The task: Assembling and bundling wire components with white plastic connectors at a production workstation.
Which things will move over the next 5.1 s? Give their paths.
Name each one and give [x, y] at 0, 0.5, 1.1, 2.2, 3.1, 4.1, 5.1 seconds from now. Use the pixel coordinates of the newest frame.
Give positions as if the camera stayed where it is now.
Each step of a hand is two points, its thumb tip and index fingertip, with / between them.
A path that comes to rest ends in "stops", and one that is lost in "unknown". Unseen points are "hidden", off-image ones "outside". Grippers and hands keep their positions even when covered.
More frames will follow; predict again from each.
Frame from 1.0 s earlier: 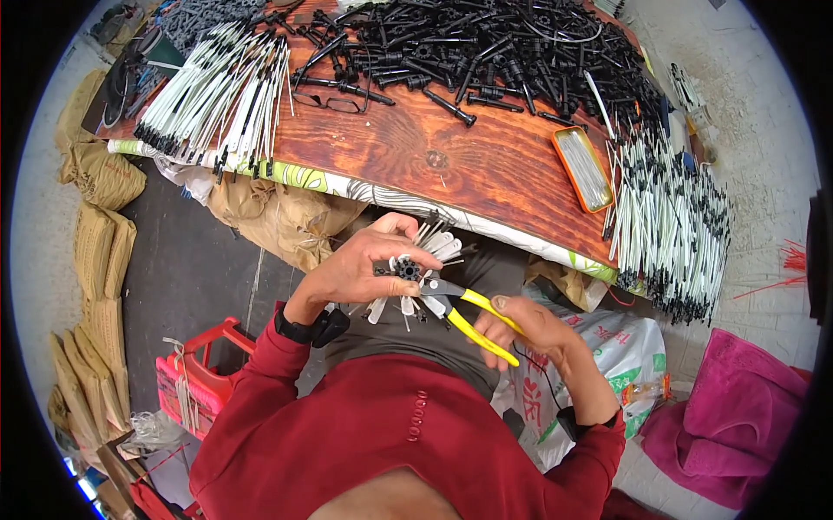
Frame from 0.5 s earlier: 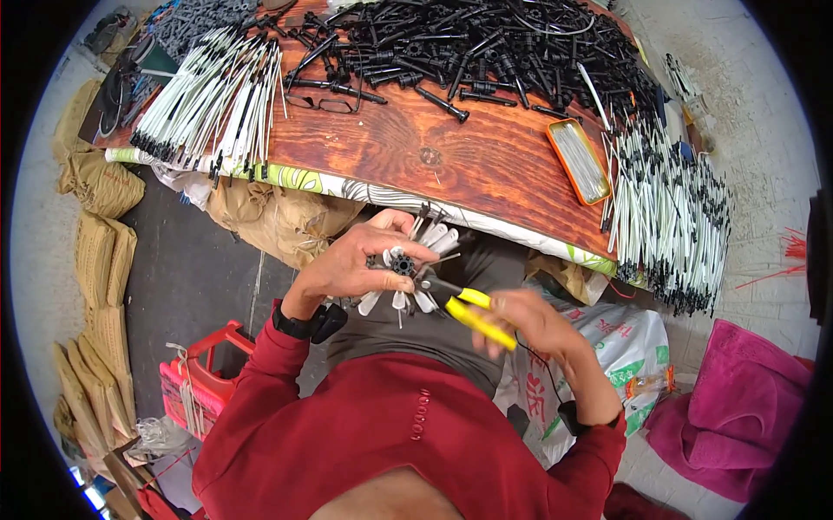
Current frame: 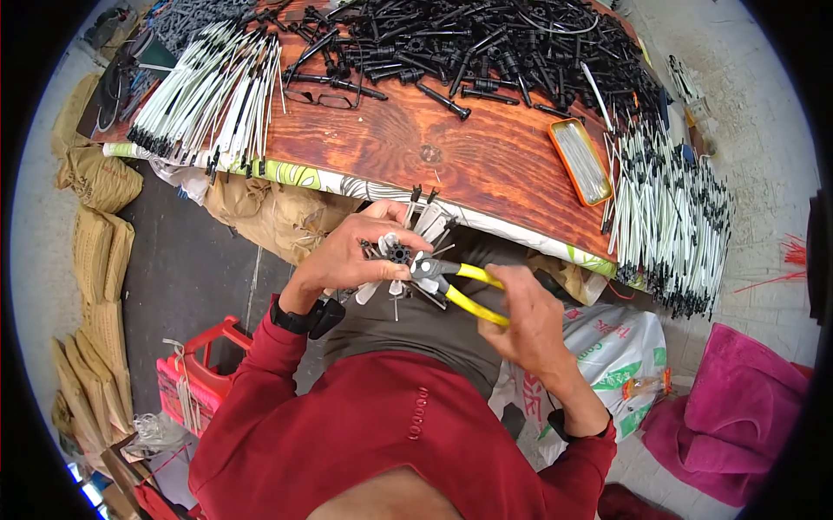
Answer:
yellow-handled cutting pliers: [456, 282] [457, 279] [460, 280] [471, 279] [500, 167] [510, 172] [510, 172]
bundle of white ribs with black hub: [406, 255] [420, 264] [420, 264] [429, 268] [351, 225] [365, 187] [247, 99]
left hand: [405, 288]/[420, 253] [413, 292]/[433, 259] [412, 293]/[433, 259] [427, 288]/[442, 254] [292, 217]/[305, 193] [167, 228]/[154, 177] [211, 139]/[210, 118]
right hand: [479, 318]/[489, 272] [495, 305]/[479, 277] [489, 303]/[484, 276] [490, 300]/[499, 275] [506, 191]/[521, 159] [420, 243]/[407, 189] [456, 144]/[437, 107]

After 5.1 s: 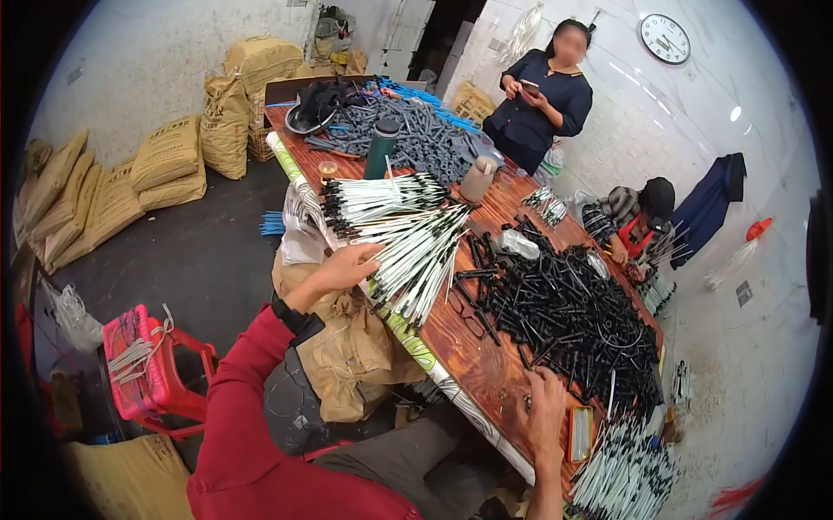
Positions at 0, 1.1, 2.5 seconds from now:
left hand: [377, 263]/[384, 246] [318, 185]/[306, 163] [281, 163]/[295, 156]
right hand: [526, 395]/[532, 371] [530, 479]/[531, 472] [504, 495]/[507, 491]

